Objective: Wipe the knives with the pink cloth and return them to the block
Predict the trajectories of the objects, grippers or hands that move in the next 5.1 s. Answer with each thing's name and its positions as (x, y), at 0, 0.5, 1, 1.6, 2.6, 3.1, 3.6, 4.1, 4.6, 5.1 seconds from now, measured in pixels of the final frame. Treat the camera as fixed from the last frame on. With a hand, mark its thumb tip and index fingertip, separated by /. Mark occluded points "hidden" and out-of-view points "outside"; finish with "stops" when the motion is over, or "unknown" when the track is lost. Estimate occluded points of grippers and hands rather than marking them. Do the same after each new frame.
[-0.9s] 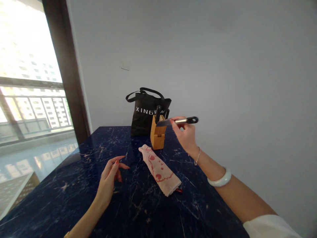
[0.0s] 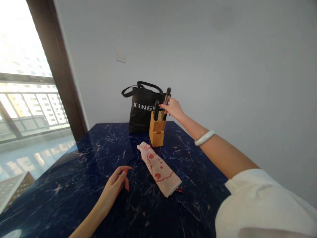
knife with steel-and-black handle: (166, 101) (163, 114) stops
small black-handled paring knife: (166, 112) (166, 112) (168, 109) (127, 159) (127, 162) (128, 165) (128, 165) (127, 165) (129, 167) (130, 161)
pink patterned cloth: (159, 169) (159, 169) (159, 169) (159, 169) (171, 154) (158, 157) (157, 157) (157, 159) (160, 162) (162, 163)
left hand: (128, 170)/(132, 168) (129, 170)/(132, 169) (129, 170)/(132, 168) (121, 167)/(127, 171) (126, 166)/(127, 165) (129, 168)/(128, 167) unknown
right hand: (160, 105)/(163, 106) (170, 93)/(169, 96) (172, 90)/(170, 96) (119, 183)/(116, 181) (160, 156)/(159, 150) (135, 157)/(135, 156) (131, 161)/(133, 164) (132, 161)/(133, 163) (134, 163)/(135, 165) (138, 157)/(139, 159)

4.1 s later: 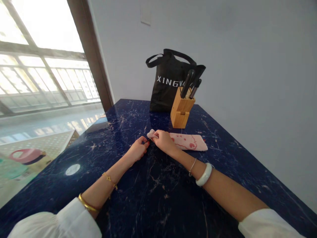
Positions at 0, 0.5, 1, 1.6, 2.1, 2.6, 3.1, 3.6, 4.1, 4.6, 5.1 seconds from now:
pink patterned cloth: (182, 141) (186, 144) (188, 146) (193, 144) (196, 145) (187, 149) (197, 146) (191, 145) (188, 142) (185, 148) (186, 149)
left hand: (151, 143)/(149, 144) (152, 144)/(150, 145) (150, 139)/(147, 141) (151, 140)/(150, 141) (151, 140)/(149, 141) (152, 141)/(150, 142) (148, 136)/(151, 142) (153, 143)/(147, 143) (148, 138)/(145, 142) (152, 142)/(147, 144) (152, 142)/(148, 144)
right hand: (153, 138)/(154, 139) (155, 140)/(155, 141) (159, 135)/(160, 136) (167, 126)/(167, 126) (172, 124)/(173, 124) (156, 136)/(155, 137) (172, 122)/(171, 123) (161, 124)/(160, 124) (165, 120)/(165, 120) (153, 135)/(152, 137) (154, 138)/(154, 139)

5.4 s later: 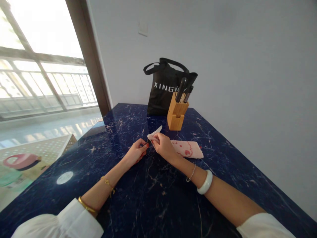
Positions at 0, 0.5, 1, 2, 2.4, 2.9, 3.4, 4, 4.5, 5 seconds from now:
small black-handled paring knife: (149, 140) (145, 138) (147, 134) (147, 129) (145, 134) (137, 129) (158, 136) (212, 93) (192, 89) (226, 95)
pink patterned cloth: (180, 148) (184, 146) (177, 148) (177, 148) (176, 148) (168, 151) stops
left hand: (150, 143)/(146, 145) (144, 139)/(146, 141) (139, 133)/(148, 140) (148, 142)/(147, 130) (132, 131)/(147, 131) (137, 137)/(138, 129) (160, 140)/(146, 116) (146, 146)/(149, 142) (145, 145)/(148, 141) (135, 139)/(135, 139)
right hand: (153, 138)/(152, 138) (158, 129)/(158, 128) (148, 137)/(146, 137) (149, 132)/(147, 132) (145, 134)/(145, 135) (142, 152)/(140, 151) (159, 136)/(158, 136) (220, 83)/(218, 88) (191, 80)/(192, 89) (188, 125)/(191, 122)

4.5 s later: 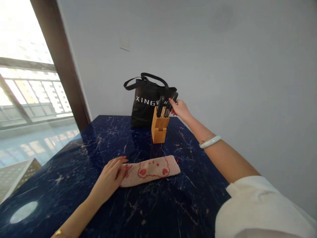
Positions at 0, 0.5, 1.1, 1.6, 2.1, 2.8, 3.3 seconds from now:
small black-handled paring knife: (171, 104) (200, 111) stops
pink patterned cloth: (149, 171) (149, 171) (149, 171) (149, 171) (145, 173) (156, 169) (180, 162)
wooden knife block: (160, 126) (160, 126) (164, 126) (185, 126) stops
left hand: (125, 168)/(128, 162) (114, 161)/(114, 161) (117, 165)/(117, 164) (118, 164)/(119, 164) (112, 166)/(113, 163) (136, 173)/(138, 165) (191, 181)/(183, 168)
right hand: (169, 99)/(171, 107) (169, 140)/(173, 136) (159, 129)/(174, 121) (181, 129)/(196, 123) (175, 152)/(178, 153) (177, 162)/(180, 160) (198, 148)/(199, 141)

